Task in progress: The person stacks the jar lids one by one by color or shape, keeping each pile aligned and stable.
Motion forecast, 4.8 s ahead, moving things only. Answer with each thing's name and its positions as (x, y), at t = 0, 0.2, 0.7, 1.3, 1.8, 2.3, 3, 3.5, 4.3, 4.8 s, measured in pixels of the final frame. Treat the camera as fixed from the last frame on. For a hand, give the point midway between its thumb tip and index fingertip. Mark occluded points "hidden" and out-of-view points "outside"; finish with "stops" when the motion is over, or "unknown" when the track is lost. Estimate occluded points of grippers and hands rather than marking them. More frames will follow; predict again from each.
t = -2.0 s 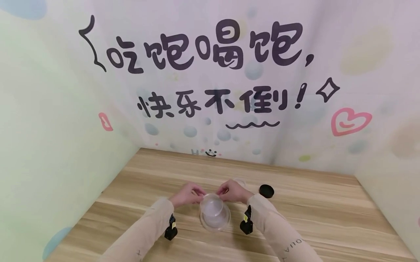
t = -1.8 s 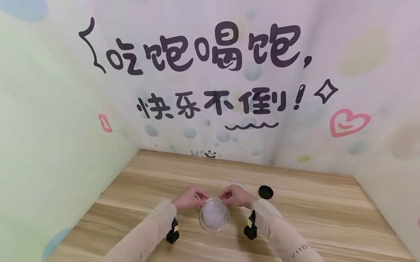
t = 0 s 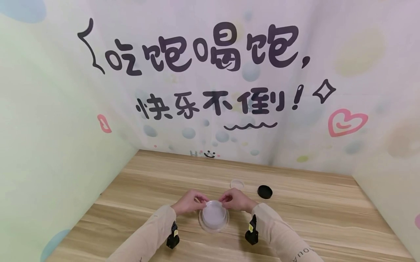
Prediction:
small clear plastic lid: (237, 185) (237, 185) (237, 185) (237, 185) (237, 185) (236, 185) (235, 185) (232, 189) (228, 192) (227, 189)
left hand: (207, 204) (208, 204) (208, 204) (209, 193) (224, 184) (231, 183) (230, 185) (226, 188) (221, 189) (221, 186)
right hand: (220, 204) (220, 204) (220, 203) (231, 196) (241, 187) (242, 185) (239, 185) (237, 189) (233, 190) (232, 187)

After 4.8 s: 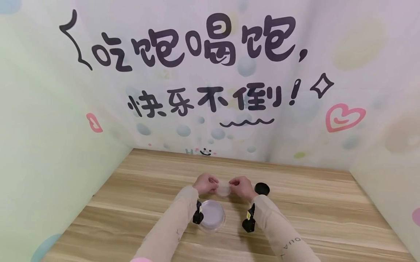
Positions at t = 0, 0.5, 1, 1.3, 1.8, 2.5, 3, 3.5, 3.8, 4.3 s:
small clear plastic lid: (223, 188) (220, 188) (217, 194) (214, 201) (212, 207) (211, 209) stops
left hand: (217, 185) (214, 185) (209, 190) (208, 194) (207, 201) (206, 203) (207, 203) (208, 201) (211, 199) (223, 193)
right hand: (229, 185) (226, 184) (221, 189) (218, 194) (216, 200) (215, 203) (216, 203) (217, 202) (221, 199) (236, 195)

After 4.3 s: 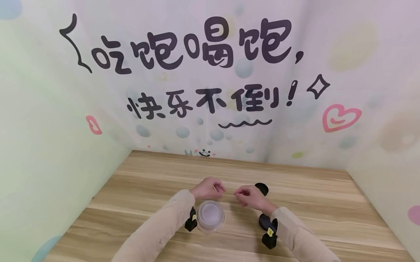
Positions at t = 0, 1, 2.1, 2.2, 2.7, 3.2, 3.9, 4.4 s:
black jar lid: (261, 188) (261, 189) (262, 189) (261, 189) (261, 193) (260, 198) stops
left hand: (222, 193) (247, 187) (258, 193) (258, 193) (255, 196) (256, 199) (256, 196) (257, 195)
right hand: (235, 195) (262, 186) (267, 190) (267, 190) (266, 193) (266, 198) (265, 195) (267, 195)

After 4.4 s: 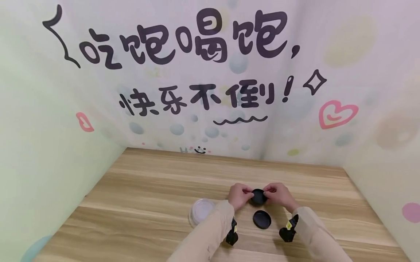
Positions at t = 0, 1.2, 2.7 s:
black jar lid: (258, 197) (263, 216) hidden
left hand: (252, 193) (257, 210) unknown
right hand: (262, 193) (267, 212) unknown

